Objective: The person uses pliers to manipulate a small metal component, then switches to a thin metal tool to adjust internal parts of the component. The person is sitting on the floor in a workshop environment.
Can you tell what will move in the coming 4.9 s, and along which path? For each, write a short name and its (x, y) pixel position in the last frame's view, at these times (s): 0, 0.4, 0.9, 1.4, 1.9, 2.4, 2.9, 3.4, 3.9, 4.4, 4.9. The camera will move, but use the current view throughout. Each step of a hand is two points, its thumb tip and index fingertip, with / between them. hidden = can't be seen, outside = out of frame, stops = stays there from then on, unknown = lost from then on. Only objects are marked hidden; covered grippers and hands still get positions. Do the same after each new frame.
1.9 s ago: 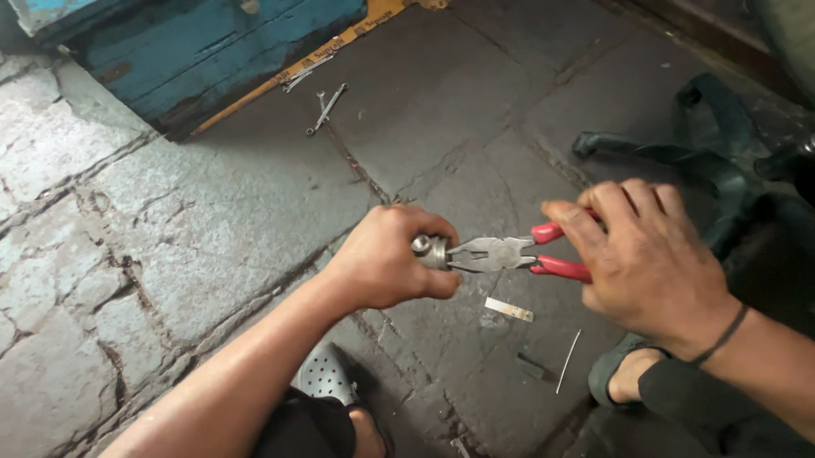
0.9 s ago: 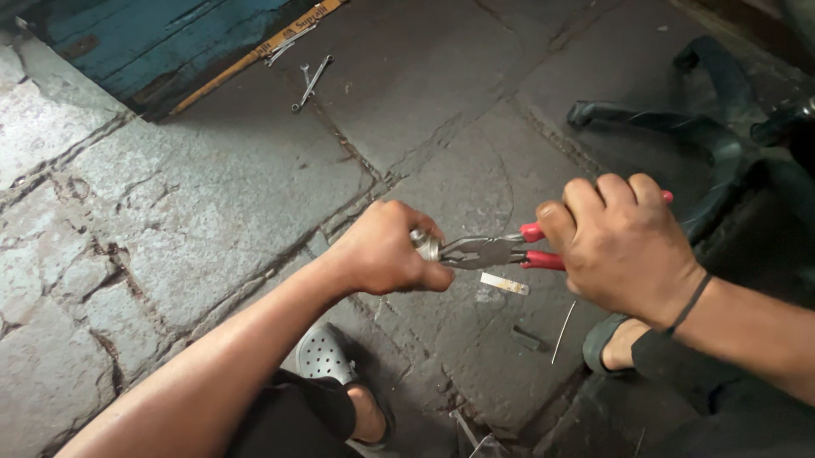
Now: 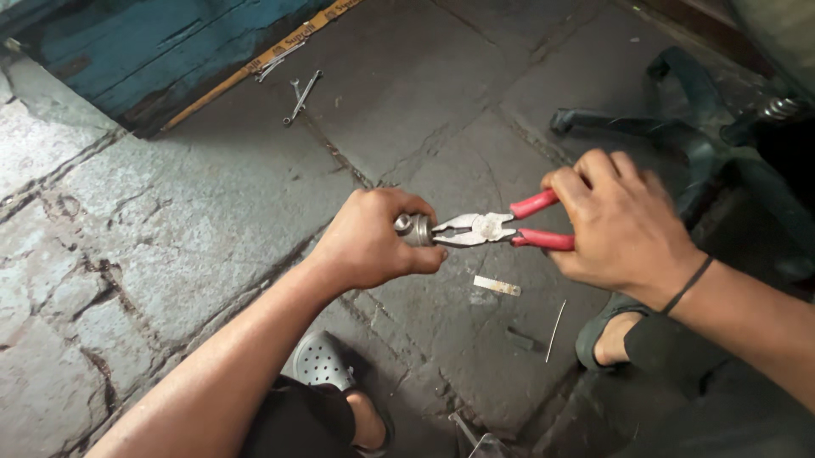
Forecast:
metal fuel pump: (414, 229) (435, 228) (373, 241) (331, 241) (342, 232) (346, 232) (412, 201) (460, 208) (468, 225) (474, 219) (476, 225)
red-handled pliers: (509, 228) (486, 280) (385, 327) (398, 296) (412, 261) (418, 294) (607, 223) (731, 174) (586, 179) (609, 166) (610, 166)
left hand: (434, 260)/(426, 224) (462, 245)/(459, 231) (378, 179)/(378, 190) (311, 187)/(322, 198) (322, 188)/(338, 202) (331, 185)/(343, 197) (435, 163)/(402, 159) (484, 232)/(468, 196) (493, 251)/(481, 214) (501, 242)/(482, 202) (504, 254)/(491, 208)
right hand: (545, 244)/(548, 188) (541, 247)/(572, 247) (491, 307)/(503, 316) (407, 319)/(421, 340) (403, 313)/(422, 302) (437, 313)/(441, 318) (523, 219)/(514, 200) (734, 45)/(724, 5) (592, 96)/outside (616, 57)/outside (650, 54)/outside

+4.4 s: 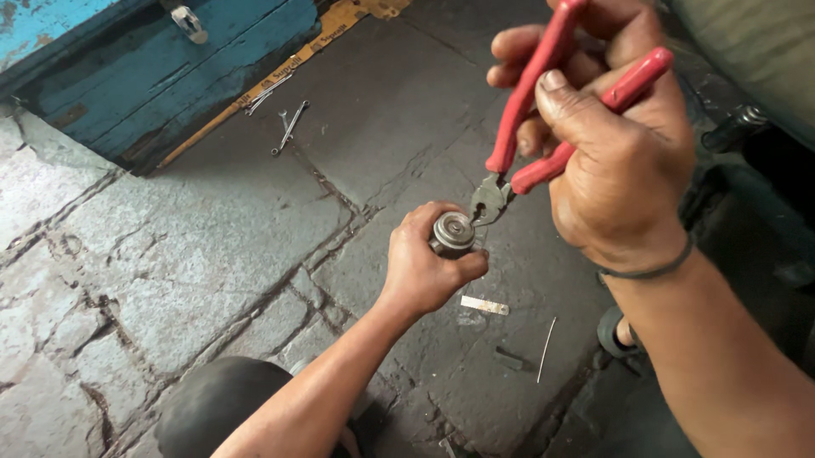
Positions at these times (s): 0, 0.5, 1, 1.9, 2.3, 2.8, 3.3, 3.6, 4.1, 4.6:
metal fuel pump: (452, 235) (453, 241) (450, 243) (456, 255) (455, 253) (455, 242) (395, 237) (372, 229) (376, 200) (424, 194)
red-handled pliers: (506, 181) (487, 182) (486, 192) (533, 199) (512, 205) (505, 185) (517, 251) (516, 375) (457, 374) (457, 374)
left hand: (479, 256)/(460, 218) (480, 268)/(468, 224) (479, 268)/(467, 229) (487, 280)/(472, 255) (484, 272)/(466, 255) (478, 263)/(458, 247) (375, 198)/(393, 204) (343, 188)/(362, 193) (394, 191)/(362, 192) (461, 211)/(406, 150)
right hand: (552, 79)/(563, 2) (576, 75)/outside (580, 70)/(545, 4) (551, 120)/(529, 57) (551, 110)/(531, 53) (534, 108)/(525, 57) (523, 195)/(532, 199) (466, 326)/(486, 315) (424, 249)/(409, 242) (432, 221)/(412, 216)

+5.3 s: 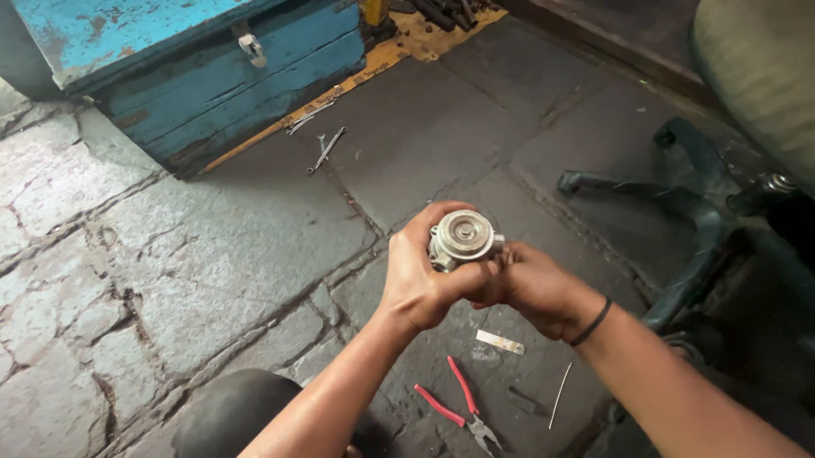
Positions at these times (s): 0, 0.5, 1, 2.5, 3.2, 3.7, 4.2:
metal fuel pump: (463, 240) (457, 230) (459, 240) (451, 275) (455, 263) (455, 273) (455, 278)
dark folded sandpaper strip: (527, 402) (527, 402) (527, 402) hidden (500, 237) (496, 233) (484, 255)
left hand: (486, 264)/(473, 216) (484, 254)/(463, 219) (483, 261)/(468, 222) (468, 301)/(452, 235) (486, 291)/(462, 233) (470, 300)/(472, 255) (485, 296)/(465, 265)
right hand: (474, 287)/(462, 276) (476, 293)/(452, 274) (470, 287)/(457, 280) (496, 345)/(503, 342) (506, 255)/(503, 227) (499, 259)/(470, 227) (491, 264)/(491, 260)

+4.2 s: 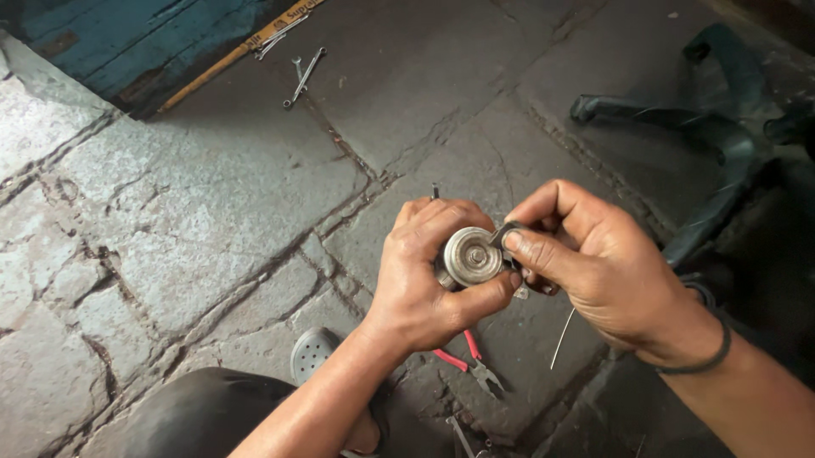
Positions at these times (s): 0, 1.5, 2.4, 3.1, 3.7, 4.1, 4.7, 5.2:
metal fuel pump: (471, 258) (482, 276) (477, 263) (483, 258) stops
dark folded sandpaper strip: (512, 234) (491, 261) (542, 170) (536, 236) (542, 247) (540, 247) (532, 254) (536, 246)
left hand: (509, 282)/(485, 243) (519, 312)/(509, 267) (513, 300)/(498, 254) (511, 273)/(494, 228) (510, 267)/(499, 230) (513, 278)/(495, 236) (513, 272)/(504, 235) (509, 275)/(495, 240)
right hand: (516, 239)/(515, 233) (502, 250)/(490, 249) (552, 169)/(549, 159) (514, 243)/(501, 222) (499, 247)/(496, 230) (501, 241)/(500, 221) (495, 248)/(489, 229) (499, 236)/(496, 218)

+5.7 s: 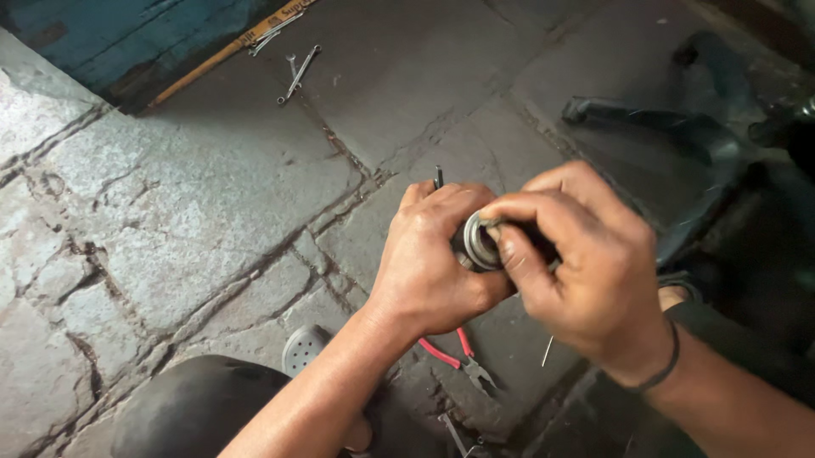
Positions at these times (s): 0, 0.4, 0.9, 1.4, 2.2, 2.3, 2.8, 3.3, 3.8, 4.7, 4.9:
dark folded sandpaper strip: (532, 238) (618, 190) (538, 305) (596, 221) (553, 241) (553, 244) (556, 253) (562, 248) (599, 228) (561, 252) (559, 256)
left hand: (507, 266)/(494, 232) (521, 282)/(502, 234) (507, 277)/(499, 235) (513, 280)/(499, 224) (506, 274)/(501, 221) (504, 264)/(498, 214) (499, 267)/(500, 214) (499, 279)/(500, 230) (518, 274)/(505, 219) (504, 268)/(497, 220) (506, 266)/(497, 221)
right hand: (503, 229)/(497, 205) (636, 182)/(608, 170) (487, 337)/(491, 216) (621, 180)/(555, 200) (526, 240)/(526, 226) (526, 244)/(531, 230) (528, 250)/(530, 235) (523, 238)/(525, 229) (612, 209)/(582, 196) (530, 249)/(532, 236) (529, 253)/(534, 236)

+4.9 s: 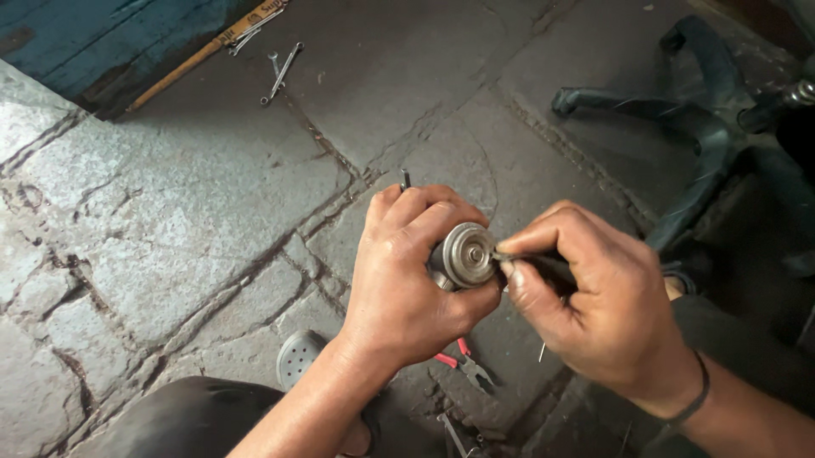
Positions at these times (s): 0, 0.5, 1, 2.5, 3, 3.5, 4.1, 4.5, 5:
metal fuel pump: (465, 256) (464, 256) (443, 247) hidden (435, 245) (412, 246) (447, 253) (451, 262) (459, 265)
dark folded sandpaper strip: (542, 265) (534, 270) (513, 245) hidden (520, 256) (499, 264) (506, 219) (490, 231) (481, 219)
left hand: (489, 274)/(478, 228) (485, 277)/(481, 225) (484, 272)/(468, 220) (476, 238)/(475, 227) (429, 218)/(449, 220) (438, 224)/(417, 223) (470, 273)/(422, 216) (488, 277)/(449, 236) (480, 293)/(470, 238)
right hand: (512, 261)/(516, 244) (515, 267)/(515, 247) (508, 252)/(532, 236) unknown

